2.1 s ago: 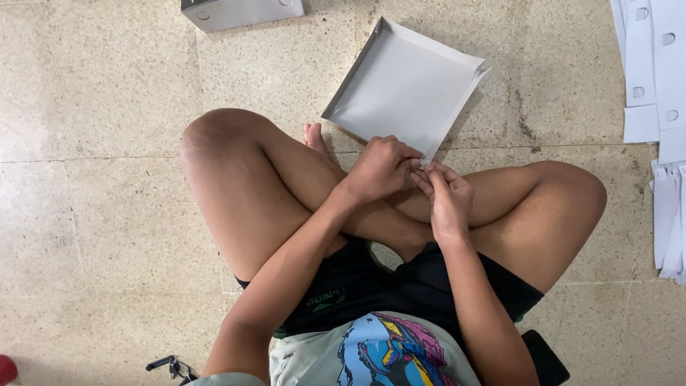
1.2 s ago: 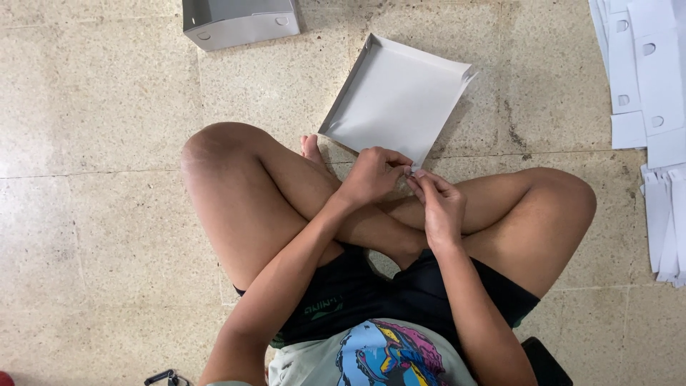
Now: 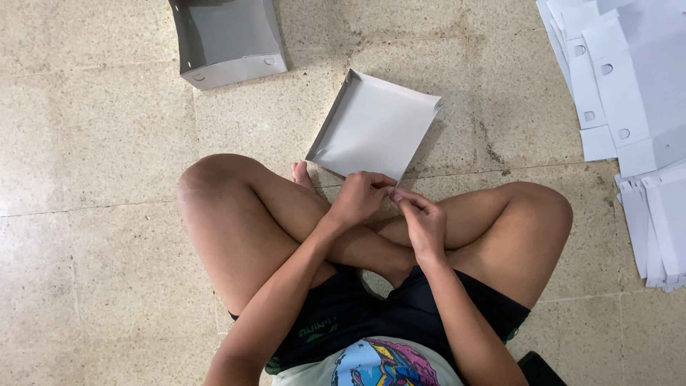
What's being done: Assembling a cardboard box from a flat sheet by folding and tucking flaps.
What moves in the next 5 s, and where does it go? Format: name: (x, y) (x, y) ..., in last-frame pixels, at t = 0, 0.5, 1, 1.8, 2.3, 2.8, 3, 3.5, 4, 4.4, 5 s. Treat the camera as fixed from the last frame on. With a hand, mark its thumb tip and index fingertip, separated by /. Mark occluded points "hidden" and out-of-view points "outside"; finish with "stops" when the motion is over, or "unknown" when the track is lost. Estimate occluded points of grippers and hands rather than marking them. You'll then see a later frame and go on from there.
shallow white cardboard box lid: (373, 128) (370, 124) (388, 118) (415, 127) (395, 118) (387, 123) (382, 129) (383, 131) (371, 135) (366, 134) (354, 144)
left hand: (390, 191)/(395, 188) (391, 196)/(395, 187) (355, 162)/(365, 157) (366, 161)/(354, 143) (402, 187)/(405, 163) (406, 190)/(411, 188) (407, 193)/(413, 189) (406, 195)/(412, 190) (405, 190)/(411, 185) (405, 190)/(408, 185) (403, 189)/(403, 187)
right hand: (397, 200)/(396, 195) (401, 206)/(397, 190) (432, 197)/(451, 171) (463, 160)/(476, 141) (423, 178)/(432, 159) (410, 190)/(428, 172) (409, 197)/(425, 173) (401, 195)/(423, 166) (407, 192)/(418, 188) (407, 193)/(416, 188) (405, 193)/(409, 188)

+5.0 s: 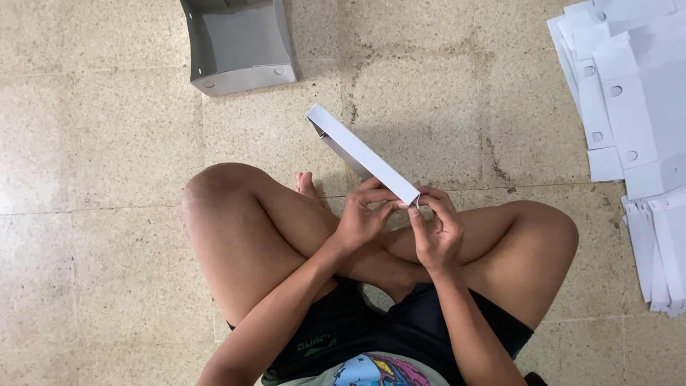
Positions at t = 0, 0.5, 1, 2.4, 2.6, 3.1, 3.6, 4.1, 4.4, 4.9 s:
shallow white cardboard box lid: (360, 154) (357, 151) (355, 152) (357, 146) (356, 146) (356, 145) (356, 146) (370, 138) (386, 128) (416, 129)
right hand: (409, 206)/(414, 201) (410, 200)/(415, 200) (408, 201)/(418, 201) (404, 197)/(411, 180) (404, 197)/(411, 181) (403, 196)/(411, 180) (401, 197)/(410, 180) (402, 197)/(413, 183) (406, 197)/(415, 185) (411, 198)/(414, 179)

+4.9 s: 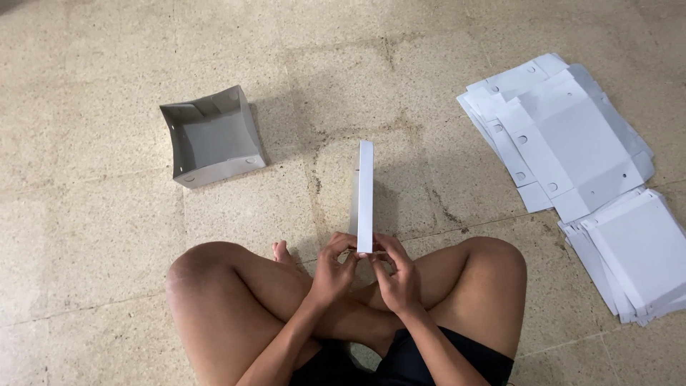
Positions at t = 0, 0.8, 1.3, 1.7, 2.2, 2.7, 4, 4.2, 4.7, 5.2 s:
shallow white cardboard box lid: (363, 197) (390, 210) (376, 193) (384, 204) (375, 205) (358, 209) (355, 208) (355, 207) (351, 201) (349, 202)
left hand: (367, 250)/(366, 253) (357, 265)/(367, 259) (364, 256)/(374, 242) (351, 254)/(359, 246) (369, 265)/(378, 246) (380, 267)/(381, 257) (379, 264)/(381, 248) (378, 262)/(381, 247) (371, 258)/(374, 250) (367, 256)/(367, 252)
right hand: (371, 255)/(370, 238) (396, 242)/(396, 234) (381, 251)/(380, 233) (382, 252)/(381, 230) (380, 252)/(372, 237) (390, 247)/(370, 248) (388, 247)/(380, 260) (386, 246)/(376, 248) (376, 246)/(373, 237) (373, 251)/(380, 242)

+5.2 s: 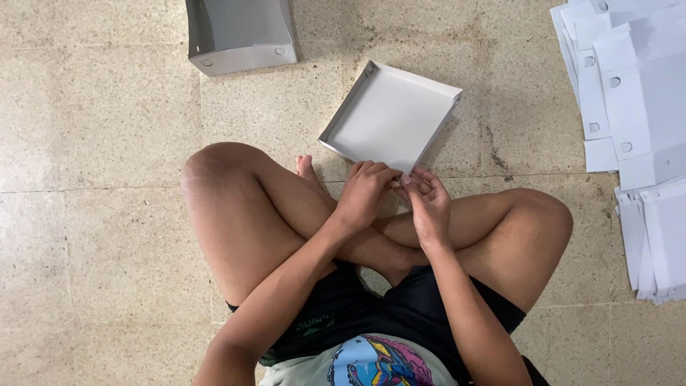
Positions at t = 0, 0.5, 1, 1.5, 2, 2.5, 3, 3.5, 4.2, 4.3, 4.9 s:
shallow white cardboard box lid: (390, 118) (387, 118) (384, 117) (383, 116) (383, 115) (382, 113) (381, 114) (373, 118) (370, 121) (370, 121) (362, 118)
left hand: (399, 184)/(399, 179) (397, 183)/(396, 181) (395, 184)/(395, 181) (394, 184)/(395, 181) (394, 177)/(397, 181) (393, 175)/(396, 177) (392, 175)/(396, 177) (393, 177)/(397, 181) (393, 182)/(396, 180) (393, 180)/(397, 178) (389, 174)/(394, 173)
right hand: (406, 180)/(414, 171) (406, 179)/(403, 183) (406, 180)/(401, 182) (407, 182)/(401, 182) (408, 181)/(402, 181) stops

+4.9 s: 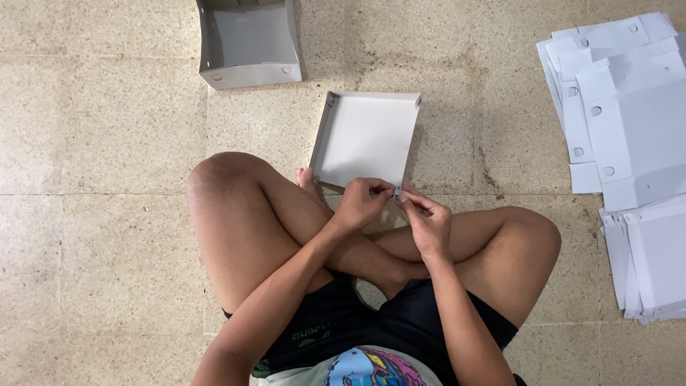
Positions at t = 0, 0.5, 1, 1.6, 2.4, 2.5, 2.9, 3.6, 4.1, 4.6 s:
shallow white cardboard box lid: (366, 139) (366, 140) (378, 137) (426, 145) (426, 144) (426, 141) (427, 139) (424, 137) (425, 139) (415, 134)
left hand: (390, 192)/(394, 192) (389, 190)/(393, 187) (399, 188)/(399, 189) (405, 194)/(403, 193) (394, 180)/(390, 183) (394, 178)/(386, 183) (387, 178)/(379, 182) (380, 174)/(369, 163) (399, 183)/(387, 159) (427, 201)/(432, 201)
right hand: (401, 199)/(403, 193) (397, 204)/(399, 193) (402, 202)/(412, 179) (432, 191)/(431, 175) (478, 170)/(487, 155) (476, 170)/(485, 154) (473, 172)/(481, 158) (471, 170)/(474, 160) (450, 187)/(454, 174) (416, 200)/(432, 175)

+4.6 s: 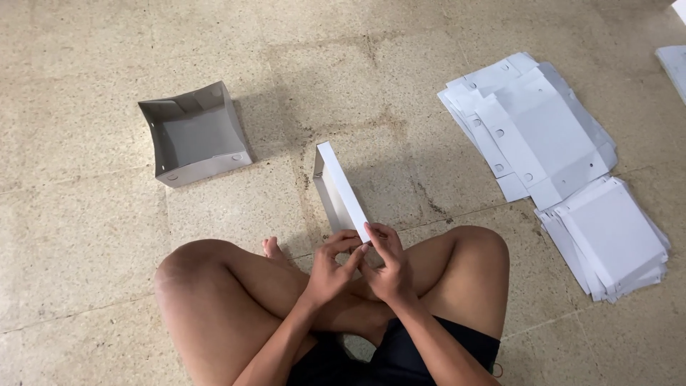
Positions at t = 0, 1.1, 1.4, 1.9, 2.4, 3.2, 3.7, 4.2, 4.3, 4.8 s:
shallow white cardboard box lid: (341, 193) (315, 200) (311, 205) (314, 201) (304, 211) (317, 221) (314, 224) (314, 214) (321, 208) (324, 205)
left hand: (367, 246)/(372, 245) (358, 241)/(359, 237) (359, 244)/(357, 240) (351, 238)/(356, 240) (353, 239)/(353, 240) (356, 258)/(360, 248) (360, 256)/(361, 246) (369, 255)/(368, 253) (367, 252)/(367, 250) (353, 257)/(350, 238)
right hand: (360, 248)/(363, 223) (359, 242)/(364, 237) (358, 243)/(362, 238) (358, 242)/(360, 241) (358, 244)/(361, 240) (356, 261)/(353, 252) (352, 266)/(351, 256) (364, 257)/(361, 255) (356, 266)/(361, 266) (364, 247)/(375, 217)

